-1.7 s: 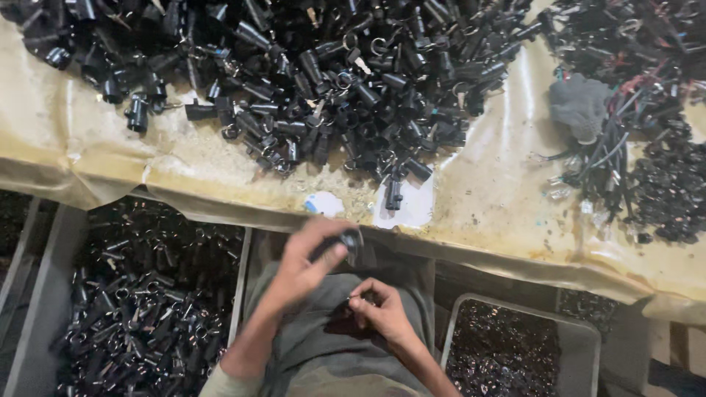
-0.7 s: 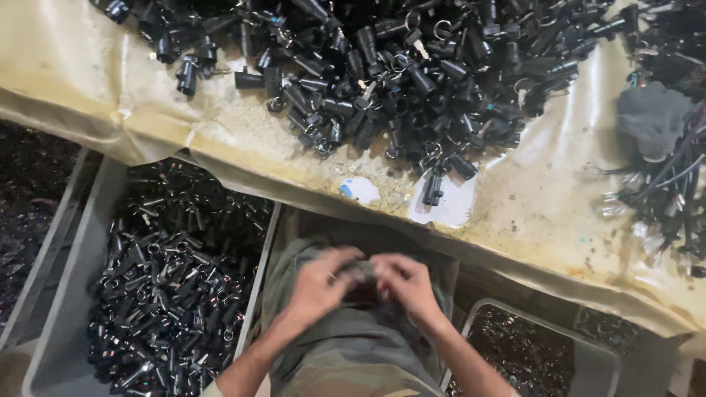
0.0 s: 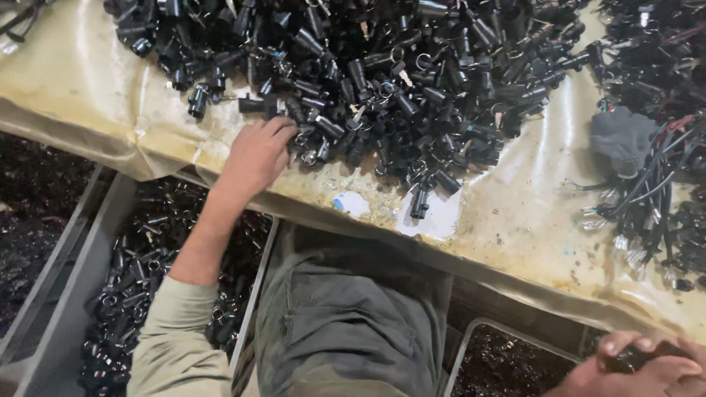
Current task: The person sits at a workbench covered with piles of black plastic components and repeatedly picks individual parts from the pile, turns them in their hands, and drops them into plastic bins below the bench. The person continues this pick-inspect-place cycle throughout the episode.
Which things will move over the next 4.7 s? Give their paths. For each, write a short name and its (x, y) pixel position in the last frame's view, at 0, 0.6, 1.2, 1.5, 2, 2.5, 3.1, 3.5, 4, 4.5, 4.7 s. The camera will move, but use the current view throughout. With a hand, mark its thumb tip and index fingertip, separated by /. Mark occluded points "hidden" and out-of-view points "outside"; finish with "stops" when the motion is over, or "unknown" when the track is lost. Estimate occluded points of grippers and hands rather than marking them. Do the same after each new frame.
black lock barrel: (289, 137) (346, 260) (367, 291) (356, 295) hidden hidden hidden hidden hidden hidden hidden
black lock barrel: hidden (284, 151) (284, 151) (284, 151) (284, 144) (341, 244) (370, 293) (343, 298) (283, 239) hidden hidden
black lock barrel: hidden (319, 151) (319, 151) (319, 151) (319, 151) (319, 151) (319, 151) (319, 151) (319, 151) (305, 138) (350, 221)
handful of small black contact inserts: (379, 294) (385, 292) (396, 298) (385, 299) (388, 306) (401, 306) (398, 305) (373, 301) (389, 309) (399, 307) (393, 299)
left hand: (286, 154)/(293, 130) (355, 281)/(360, 242) (366, 306)/(371, 263) (353, 294)/(353, 267) (290, 150)/(270, 136) (335, 234)/(347, 219) (371, 309)/(381, 268) (347, 294)/(344, 284) (294, 229)/(282, 216) (319, 153)/(301, 141) (351, 226)/(356, 205)
right hand: (618, 322)/(615, 316) (382, 294)/(381, 277) (386, 294)/(386, 284) (382, 291)/(377, 283) (393, 289)/(377, 281) (394, 306)/(399, 296) (383, 297)/(385, 289) (370, 289)/(365, 281) (391, 289)/(378, 292) (399, 301)/(389, 296) (388, 302)/(388, 291)

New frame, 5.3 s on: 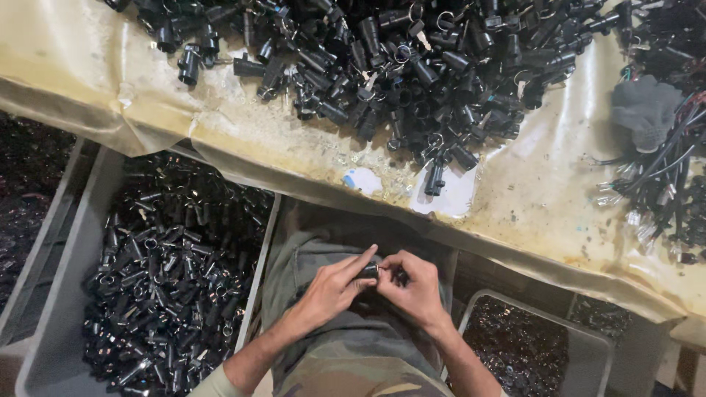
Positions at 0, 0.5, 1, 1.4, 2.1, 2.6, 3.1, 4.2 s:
black lock barrel: (333, 111) (333, 111) (329, 95) (363, 236) (379, 278) hidden hidden hidden
handful of small black contact inserts: (397, 277) (391, 272) (392, 260) (397, 268) (394, 276) hidden hidden hidden
left hand: (369, 286)/(373, 246) (282, 233)/(270, 225) (331, 114)/(344, 86) (373, 245)/(370, 213) (378, 291)/(386, 256) (216, 218)/(186, 209) outside (399, 102)/(380, 58)
right hand: (387, 270)/(386, 263) (398, 267)/(386, 258) (392, 268)/(392, 248) (401, 266)/(399, 261) (386, 277)/(384, 277) (496, 303)/(504, 303) (464, 306)/(476, 308) (513, 307)/(515, 297)

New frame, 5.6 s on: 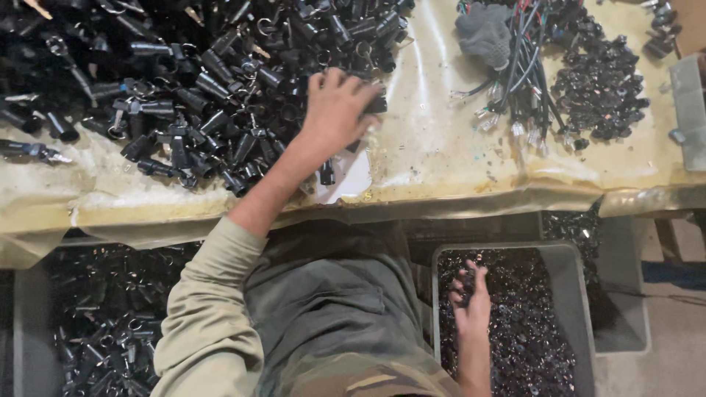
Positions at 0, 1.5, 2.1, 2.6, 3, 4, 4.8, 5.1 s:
black lock barrel: hidden (333, 271) (329, 291) hidden hidden hidden hidden hidden
black lock barrel: hidden hidden hidden hidden (275, 173) (317, 262) hidden hidden
handful of small black contact inserts: (467, 281) (363, 261) (364, 283) (353, 278) (342, 286) (344, 251) (355, 269) (343, 277)
left hand: (377, 121)/(379, 86) (342, 279)/(333, 236) (335, 296)/(338, 262) (245, 230)/(242, 205) (278, 205)/(297, 171) (324, 272)/(309, 236) (191, 273)/(172, 270) (155, 204)/(135, 173)
right hand: (485, 261)/(469, 252) (342, 265)/(346, 257) (346, 288)/(343, 284) (354, 259)/(339, 263) (348, 273)/(332, 277) (335, 253)/(337, 248) (350, 259)/(342, 257) (335, 294)/(337, 281)

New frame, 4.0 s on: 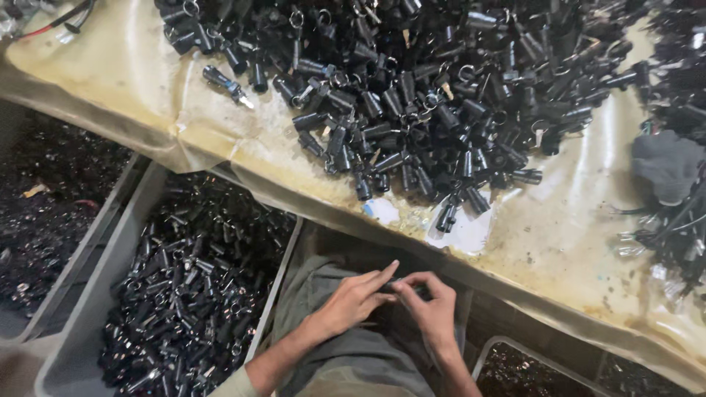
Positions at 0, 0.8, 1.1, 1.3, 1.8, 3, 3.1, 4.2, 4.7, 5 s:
black lock barrel: (310, 143) (310, 143) (310, 143) (309, 145) (351, 236) (273, 257) hidden hidden hidden hidden
black lock barrel: (308, 120) (308, 120) (308, 120) (308, 120) (308, 120) (308, 120) (308, 120) (361, 239) (382, 273) (383, 295)
handful of small black contact inserts: (413, 290) (413, 312) (404, 315) (409, 308) (409, 302) (410, 294) (419, 319) (412, 312) (418, 315) (424, 315)
left hand: (390, 301)/(396, 262) (287, 241)/(277, 231) (294, 171)/(297, 141) (306, 156)/(315, 125) (360, 246)/(371, 221) (299, 253)/(289, 245) (279, 245)/(270, 237) (373, 255)/(366, 228) (395, 289)/(398, 262) (389, 318)/(403, 293)
right hand: (403, 287)/(407, 283) (414, 300)/(404, 293) (391, 327)/(394, 314) (400, 306)/(395, 300) (418, 298)/(401, 291) (414, 286)/(407, 279) (418, 295)/(407, 297) (429, 294)/(406, 289) (435, 294)/(410, 302) (435, 301)/(421, 293)

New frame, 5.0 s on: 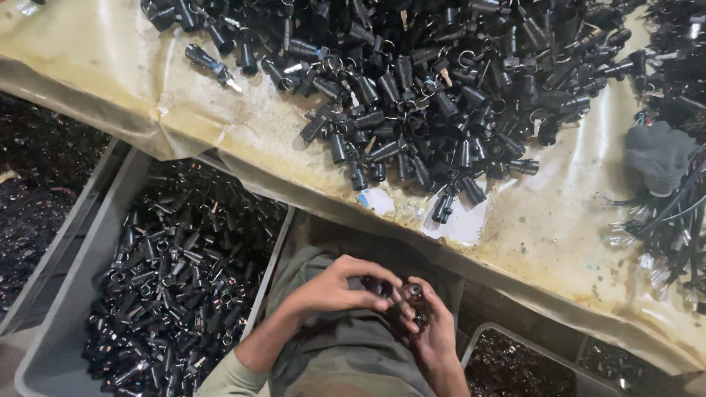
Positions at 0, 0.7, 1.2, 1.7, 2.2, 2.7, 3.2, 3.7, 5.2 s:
black lock barrel: (339, 148) (339, 148) (339, 148) (310, 129) (370, 245) (378, 282) (335, 261) hidden hidden
black lock barrel: hidden hidden hidden hidden (335, 148) (335, 148) (335, 148) (340, 141) (378, 288)
handful of small black contact inserts: (416, 303) (407, 296) (410, 303) (407, 301) (397, 295) (398, 284) (393, 280) (382, 283) (406, 297)
left hand: (383, 308)/(397, 284) (377, 300)/(386, 261) (280, 241)/(267, 231) (317, 136)/(301, 124) (374, 246)/(384, 221) (380, 296)/(392, 256) (335, 265)/(333, 246) (330, 161)/(351, 143) (380, 305)/(386, 266)
right hand: (427, 290)/(413, 282) (393, 289)/(393, 281) (406, 282)/(402, 270) (413, 280)/(397, 283) (402, 297)/(398, 281) (392, 285)/(393, 274) (397, 276)/(386, 270) (385, 282)/(380, 266) (394, 295)/(395, 287)

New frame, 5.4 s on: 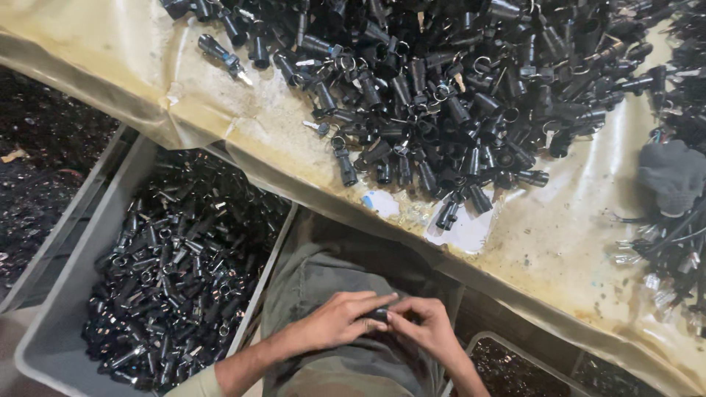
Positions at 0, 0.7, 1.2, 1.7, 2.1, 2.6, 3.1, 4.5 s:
black lock barrel: (346, 169) (352, 166) (395, 268) (379, 286) (362, 294) hidden hidden hidden
handful of small black contact inserts: (406, 316) (393, 307) (409, 288) (398, 288) hidden hidden hidden hidden
left hand: (381, 322)/(393, 289) (328, 179)/(358, 162) (385, 276)/(403, 253) (380, 301)/(390, 261) (367, 307)/(368, 273) (216, 100)/(147, 54) outside (212, 3)/outside
right hand: (390, 307)/(388, 306) (402, 315)/(392, 295) (416, 291)/(416, 280) (392, 286)/(389, 281) (375, 294)/(372, 293) (504, 349)/(503, 346) (493, 345)/(488, 337) (534, 368)/(524, 358)

